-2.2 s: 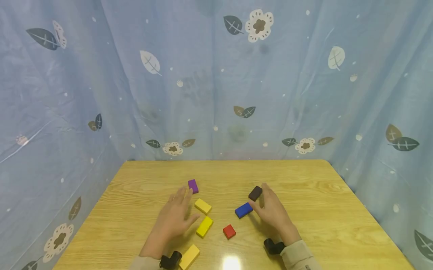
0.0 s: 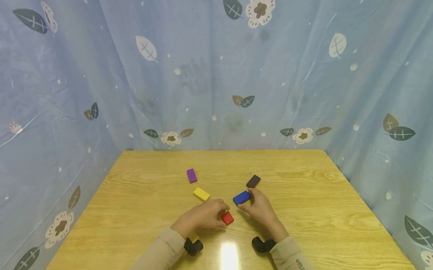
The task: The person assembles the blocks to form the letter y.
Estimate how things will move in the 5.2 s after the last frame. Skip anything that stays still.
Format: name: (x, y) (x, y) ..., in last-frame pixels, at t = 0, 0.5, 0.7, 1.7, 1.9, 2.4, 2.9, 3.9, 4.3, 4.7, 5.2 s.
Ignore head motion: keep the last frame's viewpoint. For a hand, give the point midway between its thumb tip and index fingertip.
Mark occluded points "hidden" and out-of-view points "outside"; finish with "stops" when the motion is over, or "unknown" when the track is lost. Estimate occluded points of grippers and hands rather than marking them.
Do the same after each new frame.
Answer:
small red square block: (227, 218) (227, 217) (228, 218) (228, 217) (228, 217) (229, 210) (231, 206) stops
left hand: (229, 220) (230, 221) (230, 221) (230, 220) (230, 219) (231, 211) (233, 207) stops

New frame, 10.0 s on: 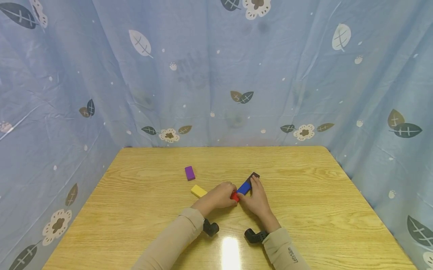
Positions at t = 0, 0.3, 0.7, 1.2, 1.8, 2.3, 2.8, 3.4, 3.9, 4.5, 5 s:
pale yellow rectangular block: (199, 191) (199, 191) (199, 191) (199, 191) (199, 191) (197, 192) (199, 191) (199, 190) (202, 186) (218, 182) (224, 185)
left hand: (238, 199) (238, 199) (228, 192) (210, 186) (198, 190) (201, 193) (202, 191) (202, 192) (204, 187) (220, 184) (226, 191)

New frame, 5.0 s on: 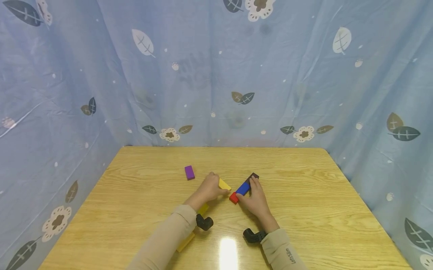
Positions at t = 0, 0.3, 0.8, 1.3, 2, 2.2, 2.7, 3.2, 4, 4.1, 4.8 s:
left hand: (226, 190) (226, 192) (228, 194) (228, 194) (226, 192) (223, 186) (212, 176) (194, 175) (188, 174) stops

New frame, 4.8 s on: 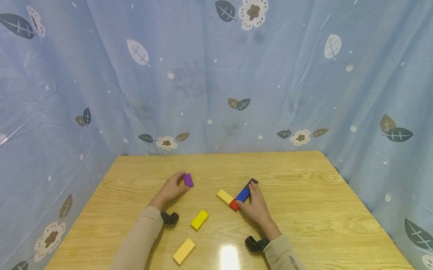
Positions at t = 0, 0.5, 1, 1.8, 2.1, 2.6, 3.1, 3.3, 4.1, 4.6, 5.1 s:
purple rectangular block: (189, 180) (189, 180) (192, 179) (208, 180) (211, 183) (213, 185) stops
left hand: (187, 180) (187, 180) (192, 180) (208, 180) (211, 183) (213, 185) (215, 187) (215, 187) (214, 190) (212, 188) (204, 185)

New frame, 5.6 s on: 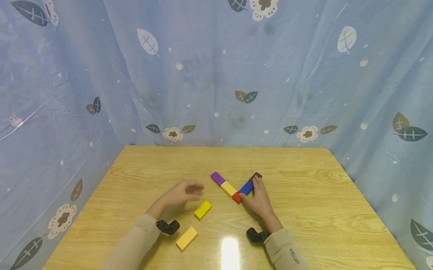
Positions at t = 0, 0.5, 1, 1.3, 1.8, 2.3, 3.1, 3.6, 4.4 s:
bright yellow rectangular block: (203, 209) (203, 209) (203, 210) (203, 210) (207, 209) (223, 206) (229, 207) stops
left hand: (203, 192) (203, 207) (204, 210) (204, 210) (208, 209) (224, 206) (230, 208) stops

